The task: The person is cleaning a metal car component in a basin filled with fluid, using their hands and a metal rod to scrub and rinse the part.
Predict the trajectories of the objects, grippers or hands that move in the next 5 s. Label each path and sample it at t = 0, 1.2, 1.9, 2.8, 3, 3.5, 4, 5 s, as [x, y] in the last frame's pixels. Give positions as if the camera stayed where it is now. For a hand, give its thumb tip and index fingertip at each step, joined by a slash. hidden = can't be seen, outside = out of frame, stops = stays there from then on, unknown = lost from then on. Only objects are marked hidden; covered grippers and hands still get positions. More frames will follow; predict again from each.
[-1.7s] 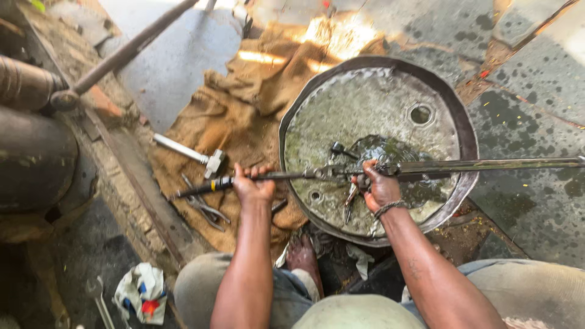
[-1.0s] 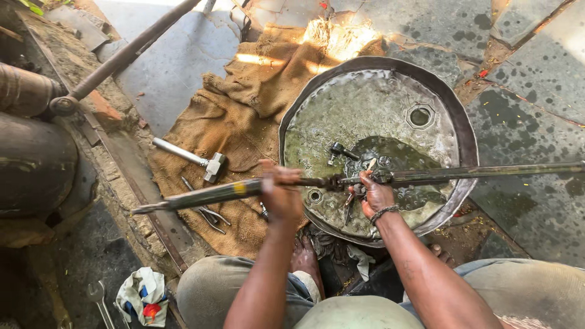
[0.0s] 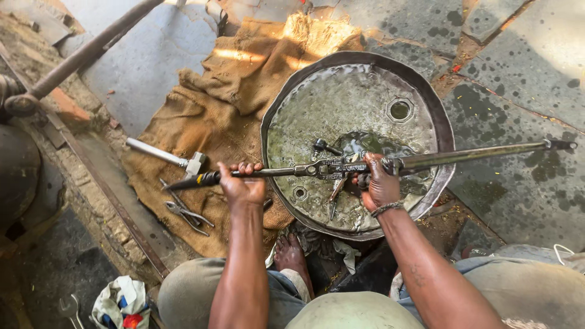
long jointed metal linkage rod: [344, 168] [342, 172] [338, 176] [338, 178] [341, 175] [344, 177] [348, 180] [312, 184]
small dark scrubbing rag: [367, 177] [368, 168] [370, 167] [370, 174] [357, 197] hidden hidden [314, 172]
left hand: [214, 166]/[233, 169] [263, 157]/[268, 168] [219, 183]/[233, 184] [222, 185]/[239, 185] [222, 182]/[240, 182] [236, 181]/[250, 183] [244, 181]/[256, 183] [252, 186]/[259, 187]
right hand: [367, 155]/[368, 158] [348, 168]/[350, 166] [353, 167]/[355, 168] [352, 173]/[355, 172] [352, 187]/[354, 183] [389, 180]/[401, 165] [392, 190]/[400, 182] [307, 165]/[311, 170]

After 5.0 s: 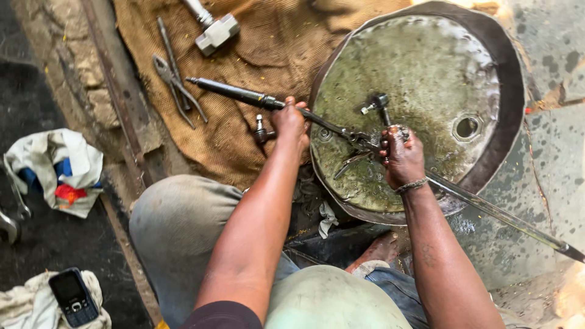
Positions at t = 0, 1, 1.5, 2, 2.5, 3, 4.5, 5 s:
long jointed metal linkage rod: [367, 144] [381, 150] [389, 152] [384, 151] [376, 149] [379, 148] [378, 147] [388, 152]
small dark scrubbing rag: [391, 139] hidden hidden [392, 176] [390, 141] [395, 140] [390, 141] [379, 164]
left hand: [290, 96]/[295, 101] [296, 101]/[297, 104] [300, 105]/[298, 107] stops
right hand: [391, 128]/[387, 134] [382, 192]/[388, 193] [393, 190]/[397, 188] [399, 167]/[403, 174] [394, 123]/[391, 133] [406, 123]/[398, 135] [395, 117]/[392, 136] [390, 188]/[395, 190]

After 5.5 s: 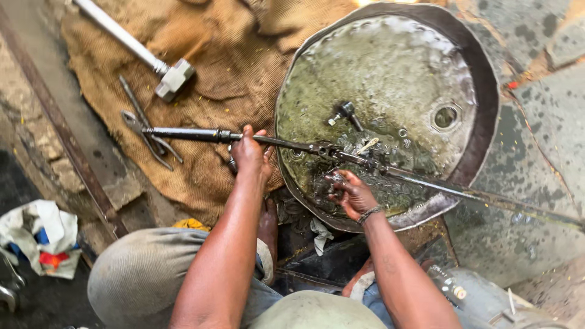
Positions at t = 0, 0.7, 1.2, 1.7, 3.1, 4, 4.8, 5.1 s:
long jointed metal linkage rod: [349, 157] [346, 152] [366, 154] [376, 160] [390, 182] [385, 170] [389, 158] [395, 162]
small dark scrubbing rag: [335, 183] [360, 171] [378, 163] [387, 182] [395, 179] [428, 183] [380, 147] [375, 144]
left hand: [246, 126]/[251, 128] [246, 122]/[255, 125] [221, 126]/[244, 135] [227, 88]/[252, 110] [271, 112]/[295, 132] [229, 95]/[241, 116] [243, 139]/[287, 128] [220, 164]/[273, 173]
right hand: [336, 181]/[335, 171] [366, 146]/[362, 140] [396, 150]/[393, 160] [400, 171]/[400, 171] [408, 169]/[407, 167] [452, 167]/[451, 174] [408, 130]/[397, 134] [397, 132]/[389, 133]

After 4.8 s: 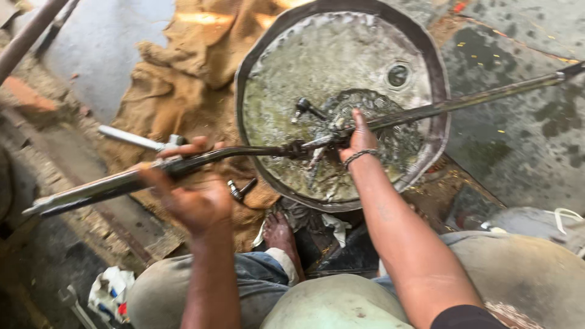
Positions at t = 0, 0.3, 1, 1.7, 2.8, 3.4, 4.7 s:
long jointed metal linkage rod: [318, 143] [320, 143] [323, 163] [306, 164] [311, 163] [307, 161] [310, 148]
left hand: [131, 174]/[169, 157] [91, 189]/[148, 186] [206, 141]/[213, 148] [188, 162]/[201, 175] [143, 185]/[186, 201] [26, 192]/[92, 206] [71, 184]/[111, 192]
right hand: [356, 111]/[355, 119] [348, 118]/[346, 122] [355, 136]/[364, 144] [392, 124]/[391, 125] [405, 122]/[408, 127] [403, 127]/[405, 132] [398, 123]/[400, 125]

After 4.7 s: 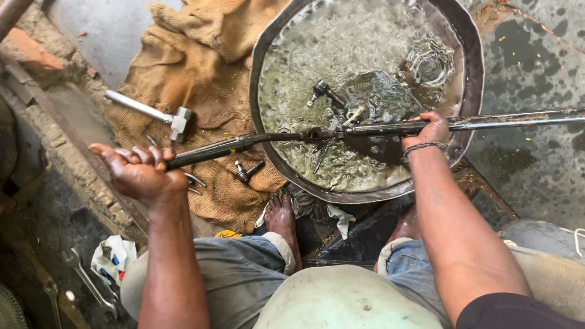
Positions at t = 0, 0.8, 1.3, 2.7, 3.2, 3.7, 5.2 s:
small dark scrubbing rag: hidden hidden [355, 141] [366, 135] [365, 133] [372, 127] [365, 133]
left hand: [84, 150]/[124, 161] [122, 178]/[147, 170] [131, 190]/[146, 177] [159, 160]/[174, 159] [170, 161]/[186, 153] [175, 152]/[187, 145] [184, 148]/[195, 145]
right hand: [426, 114]/[428, 117] [428, 112]/[427, 120] [362, 125]/[362, 125] [374, 120]/[373, 121] [370, 120]/[372, 120] [377, 111]/[375, 113] [374, 112]/[371, 115]

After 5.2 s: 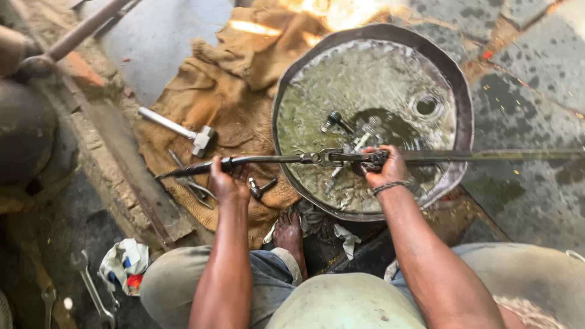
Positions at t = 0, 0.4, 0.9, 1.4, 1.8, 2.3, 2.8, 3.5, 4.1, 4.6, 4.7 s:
long jointed metal linkage rod: [349, 157] [351, 151] [351, 160] [356, 167] [354, 169] [353, 172] [353, 174] [350, 171] [359, 165] [363, 175] [360, 175]
small dark scrubbing rag: [375, 160] [377, 155] [380, 165] [394, 175] [381, 187] [379, 189] [375, 180] [369, 165] [417, 154] [380, 150] [384, 140]
left hand: [214, 152]/[223, 151] [229, 150]/[229, 144] [209, 160]/[226, 158] [210, 150]/[232, 149] [201, 135]/[230, 139] [207, 128]/[229, 140] [217, 128]/[231, 143] [224, 128]/[235, 144] [220, 129]/[234, 142] [224, 137]/[239, 150] [224, 139]/[238, 151]
right hand: [384, 142]/[382, 144] [387, 142]/[386, 144] [390, 150]/[389, 150] [402, 160]/[400, 160] [392, 168]/[388, 170] [387, 169]/[381, 175] [414, 170]/[417, 177] [366, 166]/[362, 162] [414, 150]/[433, 135] [381, 157]/[375, 144] [386, 145]/[383, 133]

